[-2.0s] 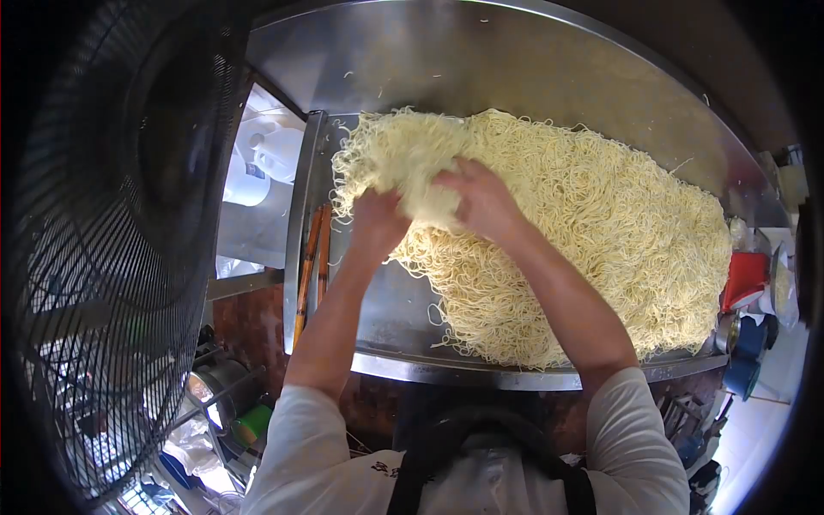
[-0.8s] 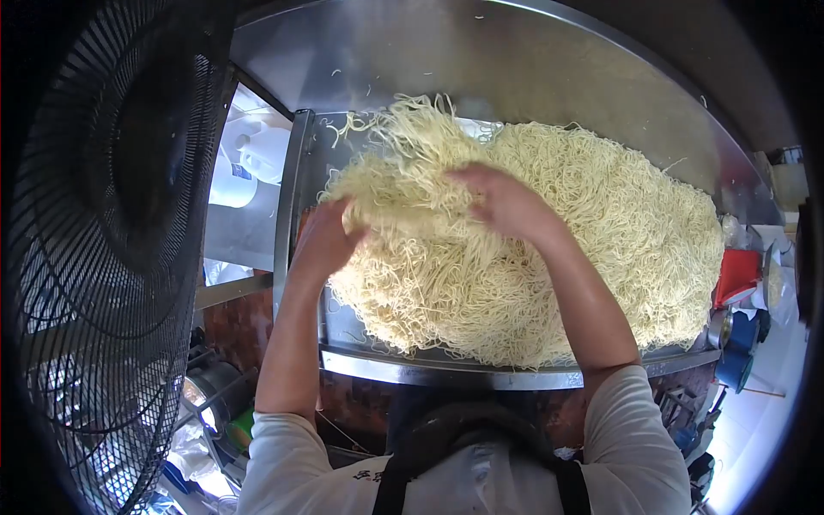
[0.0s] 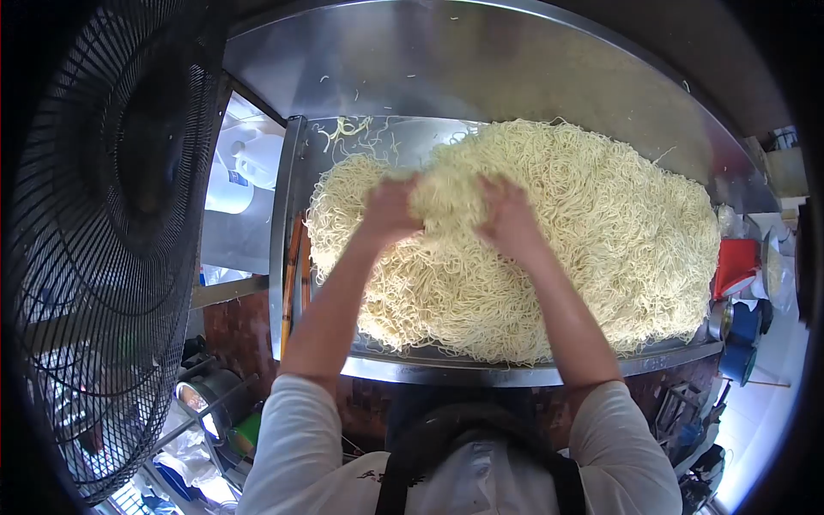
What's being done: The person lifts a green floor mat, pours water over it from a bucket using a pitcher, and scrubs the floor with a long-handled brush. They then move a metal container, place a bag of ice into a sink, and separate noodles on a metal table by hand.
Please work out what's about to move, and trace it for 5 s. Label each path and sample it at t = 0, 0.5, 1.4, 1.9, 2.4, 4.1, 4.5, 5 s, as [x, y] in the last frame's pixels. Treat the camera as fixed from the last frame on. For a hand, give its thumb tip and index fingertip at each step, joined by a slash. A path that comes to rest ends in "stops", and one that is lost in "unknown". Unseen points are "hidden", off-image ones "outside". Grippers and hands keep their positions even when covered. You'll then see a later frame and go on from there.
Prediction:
pale yellow noodles: [448, 200] [459, 194] [442, 186] [419, 189] [421, 217] [419, 217] [442, 197] [393, 151]
left hand: [409, 212]/[410, 175] [375, 184]/[361, 142] [389, 220]/[377, 183] [342, 167]/[324, 139] [391, 279]/[376, 247] [324, 203]/[298, 182] [394, 204]/[373, 163] [328, 99]/[304, 74]
right hand: [487, 222]/[474, 177] [550, 203]/[551, 161] [489, 217]/[478, 173] [508, 208]/[504, 167] [450, 177]/[435, 142] [473, 165]/[445, 118] [495, 163]/[481, 137] [476, 199]/[466, 152]

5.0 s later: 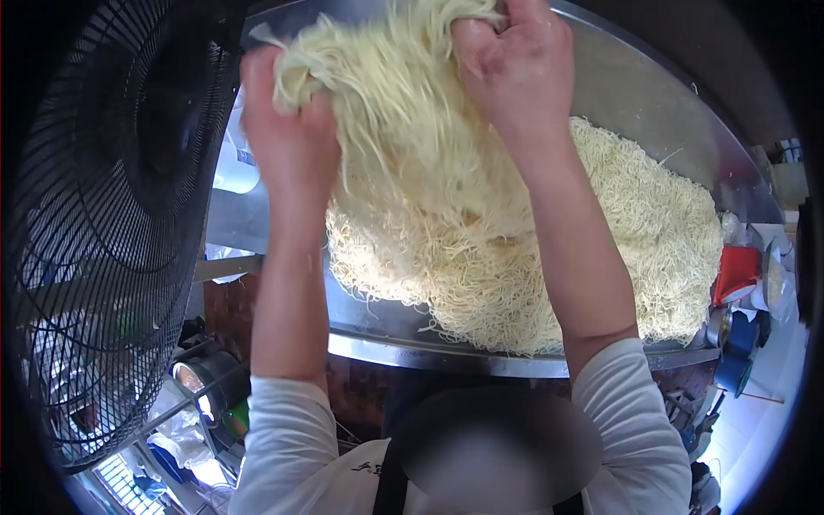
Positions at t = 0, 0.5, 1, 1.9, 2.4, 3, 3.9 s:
pale yellow noodles: [406, 129] [429, 202] [414, 215] [424, 190] [398, 154] [431, 202] [447, 215]
left hand: [346, 74]/[324, 50] [414, 222]/[405, 204] [357, 245]/[320, 210] [404, 202]/[395, 173] [354, 152]/[326, 119] [389, 231]/[375, 209] [423, 179]/[418, 153]
right hand: [484, 182]/[476, 136] [448, 217]/[440, 184] [489, 244]/[486, 195] [427, 183]/[425, 151] [461, 152]/[430, 119] [459, 209]/[454, 185] [469, 232]/[466, 215]

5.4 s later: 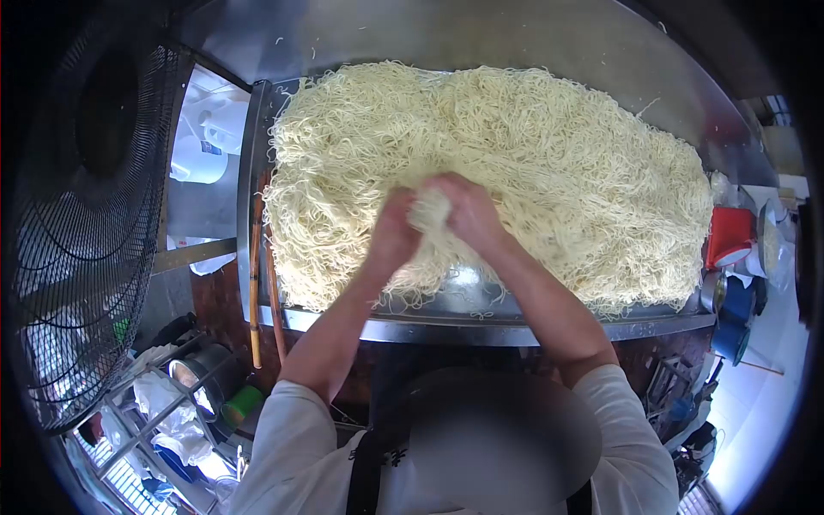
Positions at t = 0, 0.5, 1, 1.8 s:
pale yellow noodles: [433, 212] [440, 215] [332, 179] [465, 230]
left hand: [408, 230]/[414, 201] [391, 241]/[395, 211] [242, 152]/[188, 123] [401, 266]/[410, 239]
right hand: [434, 205]/[425, 181] [494, 245]/[494, 209] [390, 209]/[398, 160] [519, 267]/[511, 229]

